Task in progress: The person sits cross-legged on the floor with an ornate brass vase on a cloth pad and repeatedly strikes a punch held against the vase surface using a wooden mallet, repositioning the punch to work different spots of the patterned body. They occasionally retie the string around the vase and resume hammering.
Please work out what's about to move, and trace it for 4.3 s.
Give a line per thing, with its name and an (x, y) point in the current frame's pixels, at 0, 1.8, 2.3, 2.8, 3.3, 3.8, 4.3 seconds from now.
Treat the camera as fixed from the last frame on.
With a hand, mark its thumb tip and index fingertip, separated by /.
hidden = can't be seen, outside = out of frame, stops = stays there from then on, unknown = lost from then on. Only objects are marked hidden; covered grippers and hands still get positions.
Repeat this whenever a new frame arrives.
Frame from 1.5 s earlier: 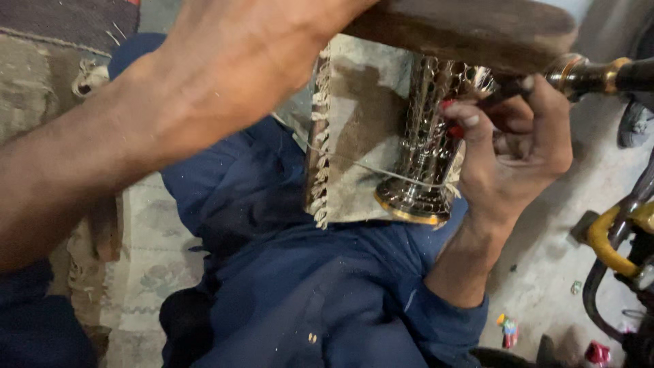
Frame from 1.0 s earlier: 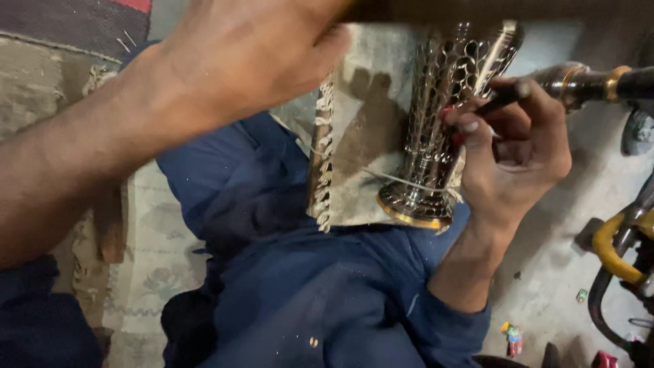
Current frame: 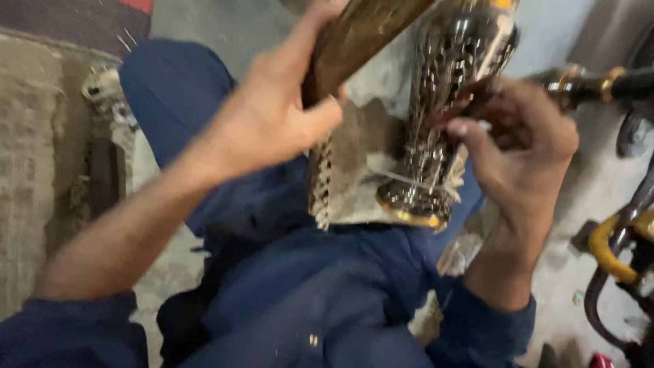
wooden mallet bar: (358, 41) (382, 42) (359, 23) (364, 41) (331, 30) (302, 54) (349, 40)
metal punch with red tape: (470, 105) (466, 106) (466, 103) (459, 107) (465, 104) (460, 105) (446, 93)
left hand: (332, 98)/(334, 5) (297, 43)/(326, 17) (312, 48)/outside (293, 50)/(331, 8) (286, 45)/outside (337, 113)/(336, 49) (290, 99)/(312, 21)
right hand: (454, 115)/(475, 81) (461, 109)/(483, 84) (459, 108)/(475, 78) (458, 110)/(474, 77) (458, 109)/(478, 79) (448, 112)/(461, 91) (437, 106)/(456, 69)

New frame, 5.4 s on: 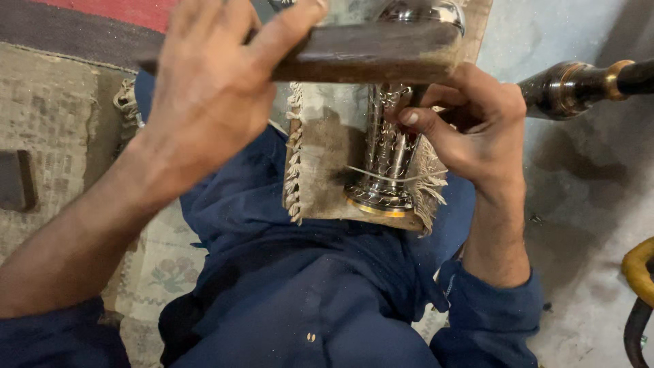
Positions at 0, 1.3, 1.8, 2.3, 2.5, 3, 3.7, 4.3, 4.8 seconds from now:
wooden mallet bar: (322, 53) (293, 50) (282, 46) (205, 56) (189, 45) (285, 58) (296, 46) (286, 42) (284, 30)
metal punch with red tape: (416, 100) (411, 102) (395, 113) (428, 100) (404, 104) (394, 91) (391, 93) (388, 95) (387, 98)
left hand: (266, 70)/(296, 2) (242, 69)/(291, 3) (257, 75)/(258, 10) (254, 126)/(231, 53) (276, 111)/(258, 61) (247, 120)/(251, 30) (247, 93)/outside (243, 80)/outside (236, 85)/(289, 9)
right hand: (409, 110)/(420, 77) (404, 114)/(411, 80) (393, 130)/(391, 93) (416, 112)/(430, 81) (399, 116)/(401, 83) (387, 111)/(392, 71) (382, 110)/(385, 64) (382, 113)/(380, 71) (381, 114)/(378, 78)

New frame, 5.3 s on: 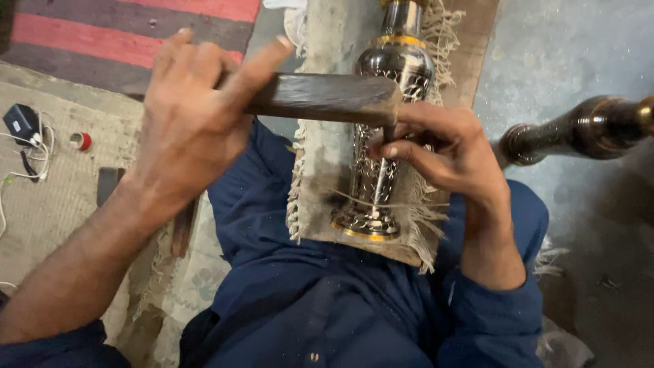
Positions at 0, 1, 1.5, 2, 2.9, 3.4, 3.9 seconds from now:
wooden mallet bar: (286, 96) (271, 115) (230, 88) (331, 63) hidden hidden (353, 65)
metal punch with red tape: (388, 137) (413, 131) (456, 148) (451, 148) (450, 146) (445, 146) (438, 148)
left hand: (245, 106)/(276, 43) (238, 140)/(260, 77) (302, 134)/(282, 85) (305, 124)/(312, 62) unknown
right hand: (387, 151)/(378, 120) (407, 139)/(420, 109) (437, 153)/(466, 136) (433, 150)/(468, 121) (434, 147)/(469, 127) (431, 149)/(462, 129) (426, 149)/(457, 123)

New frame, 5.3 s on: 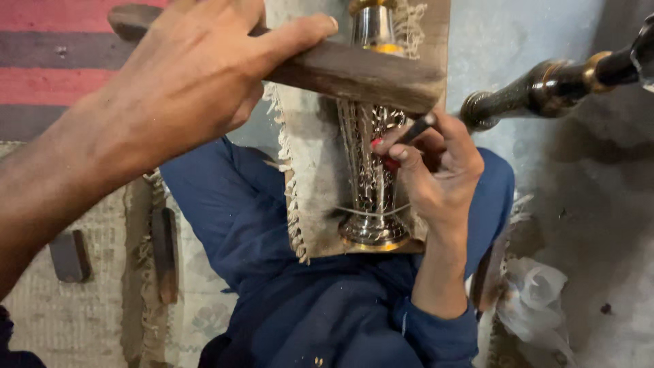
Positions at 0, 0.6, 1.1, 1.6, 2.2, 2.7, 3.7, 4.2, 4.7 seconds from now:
wooden mallet bar: (301, 64) (320, 52) (219, 92) (231, 120) (259, 123) (253, 123) (229, 134) (275, 141) (235, 125)
metal punch with red tape: (409, 137) (409, 127) (411, 114) (381, 125) (363, 114) (365, 118) (368, 141) (375, 138) (378, 138)
left hand: (265, 62)/(317, 23) (271, 60)/(319, 22) (283, 158)/(265, 99) (277, 174)/(255, 131) (254, 175)/(227, 119) (246, 169)/(238, 114) (244, 163)/(245, 107) (243, 164)/(249, 105) (244, 158)/(250, 94)
right hand: (396, 144)/(420, 109) (399, 138)/(421, 105) (407, 129)/(411, 92) (385, 139)/(369, 105) (367, 132)/(354, 94) (370, 134)/(357, 96) (374, 149)/(357, 127) (379, 148)/(365, 131) (382, 142)/(365, 122)

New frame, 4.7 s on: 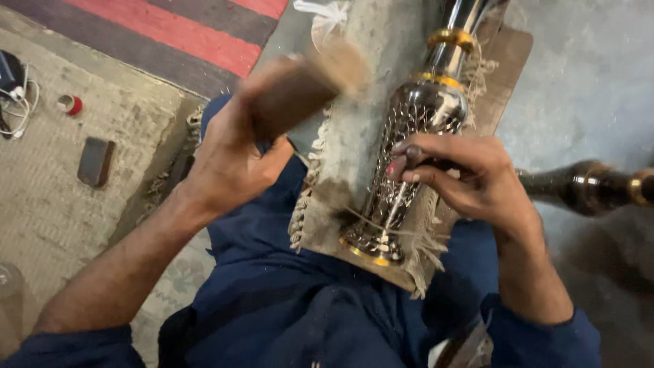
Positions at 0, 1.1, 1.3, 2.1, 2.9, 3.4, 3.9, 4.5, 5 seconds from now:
wooden mallet bar: (288, 100) (250, 99) (274, 94) (294, 105) (328, 111) (320, 94) (330, 103) (327, 101) (276, 83)
metal punch with red tape: (409, 166) (454, 141) (425, 145) (413, 146) (425, 136) (426, 131) (425, 133) (421, 132) (413, 139)
left hand: (281, 134)/(313, 77) (285, 153)/(274, 97) (325, 158)/(313, 107) (302, 149)/(323, 98) (298, 137)/(315, 86) (303, 128)/(300, 68) (299, 126)/(307, 67) (292, 127)/(298, 73) (292, 129)/(298, 66)
right hand: (411, 172)/(402, 147) (448, 150)/(464, 121) (423, 161)/(428, 121) (418, 157)/(411, 126) (424, 155)/(430, 112) (420, 149)/(431, 110) (421, 151)/(428, 110) (420, 152)/(424, 108) (413, 156)/(417, 113)

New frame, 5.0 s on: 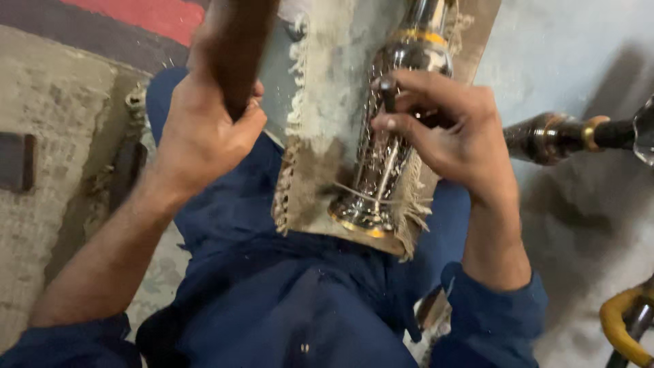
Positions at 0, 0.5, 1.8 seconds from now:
wooden mallet bar: (237, 49) (293, 74) (282, 46)
metal punch with red tape: (389, 104) (385, 100) (407, 105)
left hand: (260, 102)/(262, 27) (249, 100)/(278, 38) (271, 100)/(284, 1)
right hand: (390, 122)/(393, 76) (391, 118)/(390, 83) (393, 120)/(413, 88)

